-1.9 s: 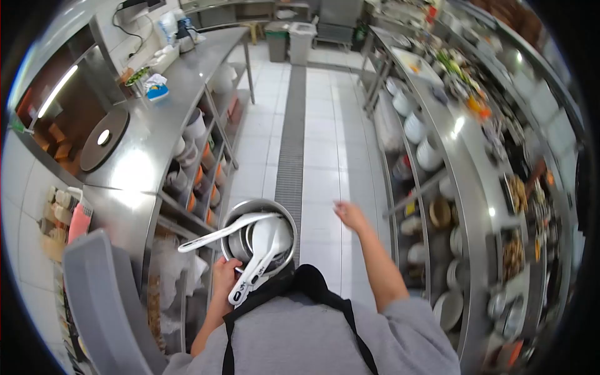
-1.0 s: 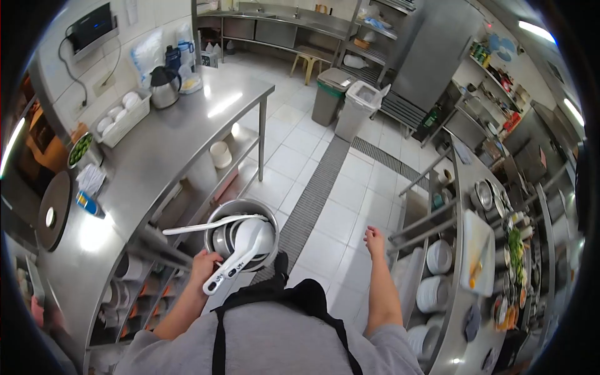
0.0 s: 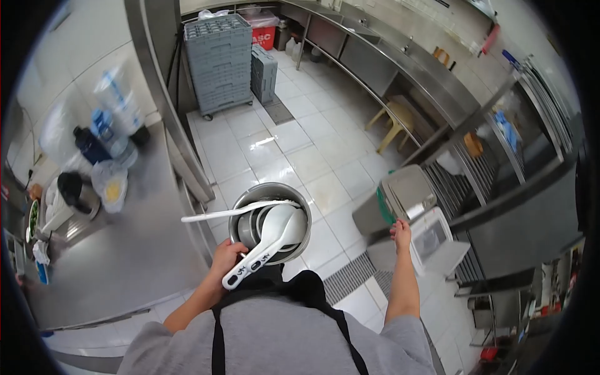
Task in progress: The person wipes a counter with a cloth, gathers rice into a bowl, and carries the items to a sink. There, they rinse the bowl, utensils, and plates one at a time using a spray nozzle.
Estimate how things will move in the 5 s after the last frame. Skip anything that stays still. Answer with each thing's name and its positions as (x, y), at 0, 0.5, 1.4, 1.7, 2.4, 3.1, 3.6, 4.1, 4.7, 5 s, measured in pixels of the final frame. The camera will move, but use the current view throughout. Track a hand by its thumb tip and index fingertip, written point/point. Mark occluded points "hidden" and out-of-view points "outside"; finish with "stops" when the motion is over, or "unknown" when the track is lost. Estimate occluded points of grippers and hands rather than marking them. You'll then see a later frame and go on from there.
large metal pot: (270, 223) (282, 104) (283, 39) (284, 26) outside (302, 12) (298, 15) (297, 9) stops
white rice paddle: (240, 210) (263, 98) (272, 35) (275, 23) outside (301, 10) (300, 13) (298, 4) stops
white rice paddle: (263, 242) (280, 113) (283, 41) (285, 28) outside (298, 12) stops
white rice paddle: (282, 240) (292, 111) (289, 41) (289, 28) outside (298, 13) (294, 15) (294, 9) stops
small metal cup: (249, 228) hidden hidden hidden outside hidden hidden hidden hidden (295, 10)
left hand: (244, 246)/(244, 243) (270, 118)/(267, 119) (278, 41)/(277, 42) (280, 28)/(278, 28) outside (296, 11)/(295, 12) (294, 14)/(292, 14) (292, 1)/(291, 2) outside (307, 7)/(307, 8)
right hand: (395, 227)/(392, 230) (365, 223)/(365, 227) (342, 106)/(343, 111) (316, 43)/(318, 47) (329, 19)/(329, 20) outside outside outside outside outside

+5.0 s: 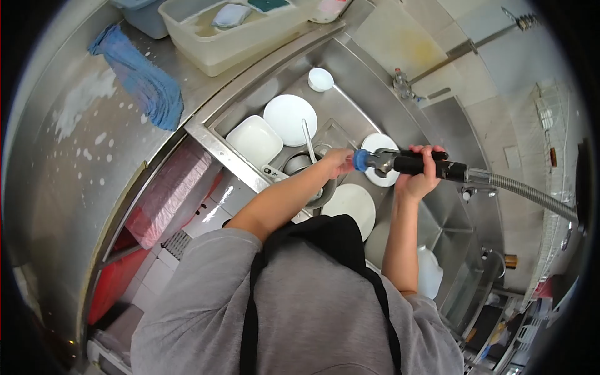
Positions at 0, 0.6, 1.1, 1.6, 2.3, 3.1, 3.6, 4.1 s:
white rice paddle: (308, 142) (310, 137) (332, 107) (317, 119) (312, 115) (311, 115) stops
black and blue spray nozzle: (405, 163) (402, 162) (430, 150) (435, 133) (425, 125) (423, 125) (423, 120) (424, 117)
left hand: (353, 152)/(354, 154) (318, 162)/(326, 155) (319, 109)/(315, 108) (316, 124)/(316, 125) (310, 120)/(309, 121) (308, 122)/(308, 121) (306, 120)/(305, 118) (303, 121)/(301, 118)
right hand: (426, 150)/(436, 145) (415, 148)/(420, 147) (447, 138)/(450, 137) (460, 123)/(461, 123) (452, 116)/(454, 113) (452, 116)/(453, 113) (450, 113)/(452, 109) (456, 110)/(456, 105)

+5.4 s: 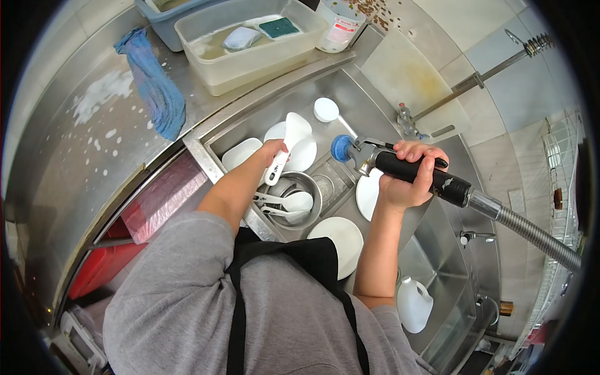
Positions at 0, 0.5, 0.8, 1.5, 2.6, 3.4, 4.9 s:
white rice paddle: (290, 143) (279, 141) (273, 145) (312, 123) stops
white rice paddle: (286, 201) (286, 201) (286, 201) (273, 194) (292, 131) (303, 134) (303, 134)
white rice paddle: (288, 214) (288, 214) (288, 214) (288, 214) (288, 214) (293, 203) (303, 123)
black and blue spray nozzle: (394, 165) (372, 169) (374, 173) (394, 197) (387, 173) (414, 195) (393, 169)
left hand: (287, 151)/(291, 145) (272, 153)/(275, 148) (269, 146)/(270, 135) (265, 191)/(265, 186) (299, 135)/(297, 143) (270, 203)/(268, 201) (288, 134)/(289, 134)
right hand: (430, 158)/(435, 152) (400, 156)/(405, 150) (399, 162)/(405, 156) (418, 186)/(422, 182) (421, 159)/(427, 155) (441, 184)/(448, 181) (417, 164)/(425, 160)

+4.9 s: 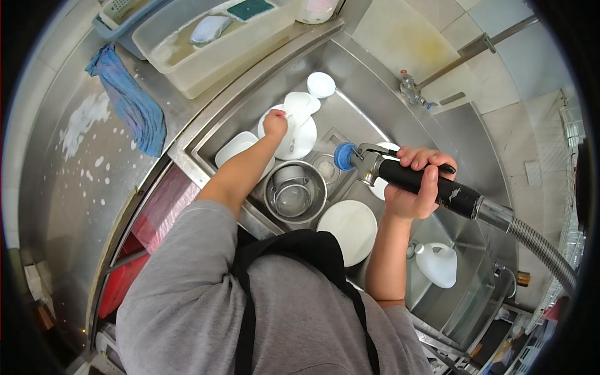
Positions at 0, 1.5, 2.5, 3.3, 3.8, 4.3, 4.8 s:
white rice paddle: (292, 112) (314, 141) stops
small metal cup: (290, 176) (315, 133) (286, 121) stops
small metal cup: (293, 199) (293, 199) (293, 199) (290, 185) (284, 112) (285, 117) (285, 117)
black and blue spray nozzle: (398, 174) (425, 211) (396, 232) (393, 227) (425, 224) (410, 228) (410, 232)
left hand: (282, 120)/(283, 120) (310, 133)/(309, 131) (298, 204)/(305, 191) (308, 180)/(297, 167) (277, 118)/(275, 117) (303, 206)/(305, 195) (281, 200)/(290, 197)
right hand: (429, 168)/(438, 160) (458, 203)/(467, 196) (411, 218)/(426, 208) (394, 207)/(414, 196) (433, 209)/(455, 199) (417, 218)/(439, 202) (418, 221)/(439, 204)

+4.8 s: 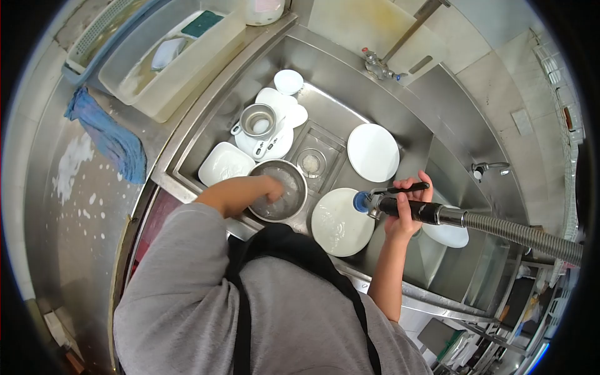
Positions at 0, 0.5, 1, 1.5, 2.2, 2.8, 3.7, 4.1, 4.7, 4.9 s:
small round metal disc: hidden (271, 203) (263, 204) (293, 144) (278, 136) (268, 137) (279, 141) (253, 122) (247, 125) (247, 125)
black and blue spray nozzle: (395, 207) (371, 186) (347, 207) (392, 170) (379, 163) (364, 151) (355, 159) (366, 165) (355, 195) (357, 201)
left hand: (270, 201)/(278, 197) (283, 178)/(286, 173) (278, 193)/(272, 188) (295, 124)/(294, 119) (279, 125)/(283, 122) (285, 125)/(293, 127) (282, 125)/(286, 125) (263, 119)/(262, 125) (284, 206)/(292, 194) (273, 205)/(278, 197)
right hand: (400, 194)/(421, 172) (389, 173)/(404, 145) (349, 189)/(367, 169) (425, 151)/(437, 136) (407, 139)/(422, 127) (392, 125)/(408, 110) (373, 135)/(396, 118) (381, 144)/(398, 129) (357, 176)/(378, 157) (359, 182)/(379, 163)

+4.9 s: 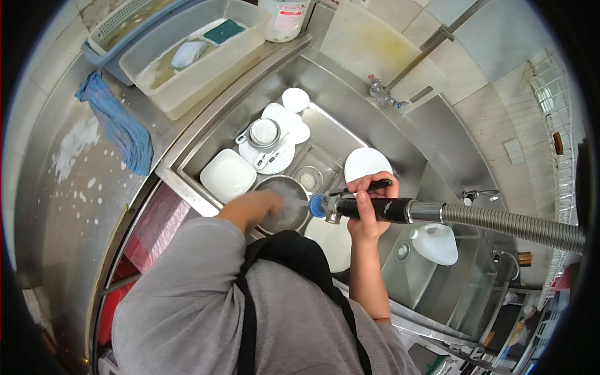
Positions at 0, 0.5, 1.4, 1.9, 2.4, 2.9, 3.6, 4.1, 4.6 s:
large metal pot: (282, 204) (282, 204) (282, 204) (285, 203) (330, 191) (330, 174) (296, 184) (290, 210) (291, 209)
round metal mesh disc: (284, 202) (295, 157) (260, 138) stops
black and blue spray nozzle: (356, 207) (358, 180) (369, 210) (383, 231) (388, 222) (404, 203) (383, 193) (360, 212) (368, 206)
left hand: (269, 215)/(274, 208) (289, 152)/(289, 146) (259, 221)/(262, 217) (254, 219)/(257, 213) (332, 172)/(327, 179) (329, 153)/(328, 157) (295, 211)/(294, 209) (293, 188)/(290, 189) (287, 203)/(285, 202)
right hand: (360, 190)/(378, 175) (373, 161)/(392, 149) (375, 194)/(394, 181) (396, 218)/(411, 203) (398, 210)/(415, 193) (421, 187)/(435, 177) (400, 174)/(410, 168) (376, 194)/(387, 185) (383, 183)/(402, 164)

